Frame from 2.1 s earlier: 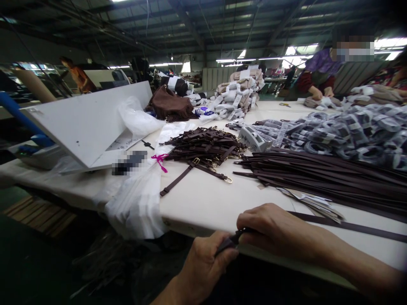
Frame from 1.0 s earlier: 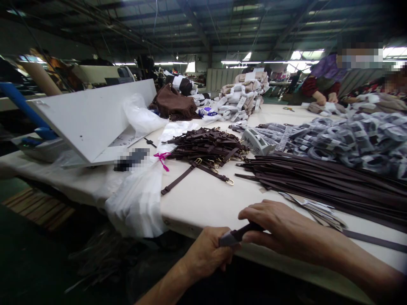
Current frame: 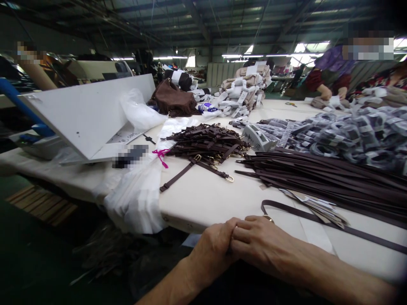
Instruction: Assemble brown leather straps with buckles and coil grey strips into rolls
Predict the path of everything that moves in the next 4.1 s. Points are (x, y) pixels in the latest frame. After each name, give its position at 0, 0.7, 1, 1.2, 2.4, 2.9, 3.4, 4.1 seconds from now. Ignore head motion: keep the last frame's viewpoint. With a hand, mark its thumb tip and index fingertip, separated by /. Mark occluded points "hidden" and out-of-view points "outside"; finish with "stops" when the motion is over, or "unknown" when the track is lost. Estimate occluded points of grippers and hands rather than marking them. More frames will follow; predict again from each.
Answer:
brown leather strap with buckle: (280, 206) (278, 203) (291, 211) (282, 217) (281, 221) (242, 238) (269, 213) (189, 158)
translucent grey sleeve: (192, 241) (173, 254) (217, 243) (220, 244) (224, 250) (228, 243) (231, 223) (128, 241)
left hand: (244, 250)/(239, 226) (234, 255)/(228, 249) (239, 261)/(230, 255) (242, 269)/(235, 256) (240, 260)/(238, 256) (252, 262)/(243, 255) (259, 245)/(235, 238) (192, 191)/(178, 190)
right hand: (234, 254)/(234, 255) (240, 241)/(241, 243) (241, 242)/(240, 237) (240, 250)/(237, 244) (235, 252)/(229, 258) (251, 236)/(245, 237) (304, 216)/(301, 211) (224, 159)/(229, 162)

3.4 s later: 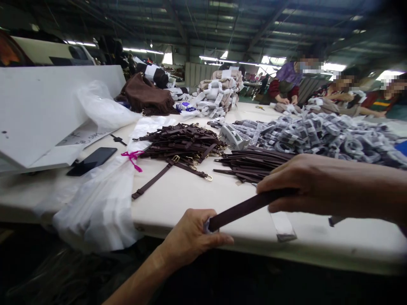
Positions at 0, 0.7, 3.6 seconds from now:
brown leather strap with buckle: (242, 210) (157, 162) (67, 252)
translucent grey sleeve: (207, 225) (73, 275) (67, 252)
left hand: (233, 243)/(212, 240) (159, 200)/(146, 199) outside
right hand: (269, 209)/(267, 205) (194, 162)/(201, 164) (17, 170)/(47, 172)

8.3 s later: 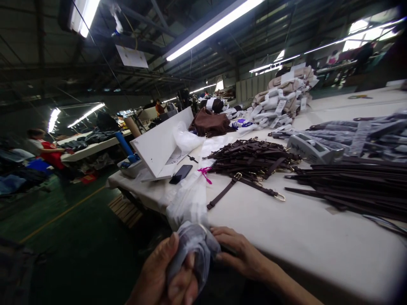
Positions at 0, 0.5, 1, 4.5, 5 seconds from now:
brown leather strap with buckle: (193, 250) (179, 248) (218, 239) hidden hidden
translucent grey sleeve: (193, 250) (179, 248) (220, 248) hidden hidden
left hand: (173, 237)/(188, 268) (168, 234)/(178, 238) (226, 234)/(229, 235) unknown
right hand: (218, 264)/(209, 249) (239, 246)/(238, 249) (225, 299)/outside outside/(405, 224) outside

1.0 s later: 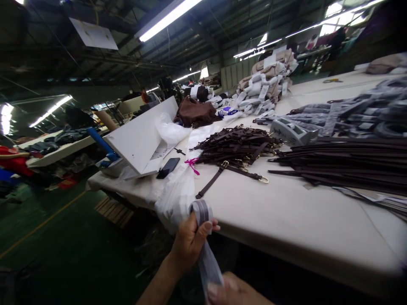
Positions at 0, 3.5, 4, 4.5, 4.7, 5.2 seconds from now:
brown leather strap with buckle: (203, 229) hidden hidden hidden (260, 190) (257, 190)
translucent grey sleeve: (205, 237) hidden hidden hidden (260, 190) (257, 190)
paper band strip: hidden hidden (364, 182) (365, 177) (329, 179) (311, 184)
right hand: (210, 285)/outside (371, 188)/(364, 190) (389, 184)/(393, 192) (398, 188)/(394, 190) (353, 187)/(353, 196) (336, 178)/(346, 185)

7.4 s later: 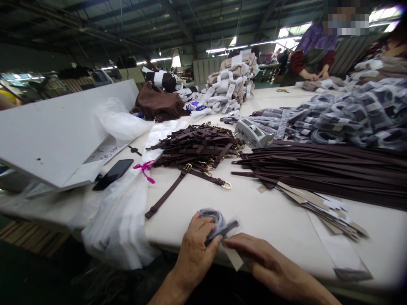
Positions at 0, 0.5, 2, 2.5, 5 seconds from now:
paper band strip: (233, 256) (223, 235) (220, 233) (220, 233) hidden
left hand: (219, 236)/(222, 231) (219, 246)/(230, 237) (219, 239)/(220, 223) (215, 237)/(219, 237) unknown
right hand: (248, 263)/(226, 248) (229, 238)/(223, 240) (225, 232)/(220, 235) (225, 231)/(220, 235) (274, 125)/(274, 127)

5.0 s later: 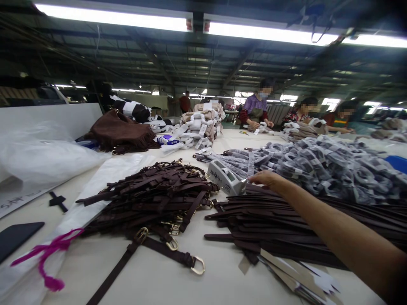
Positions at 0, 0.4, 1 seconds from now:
right hand: (247, 175)/(247, 176) (232, 274)/(237, 285) outside

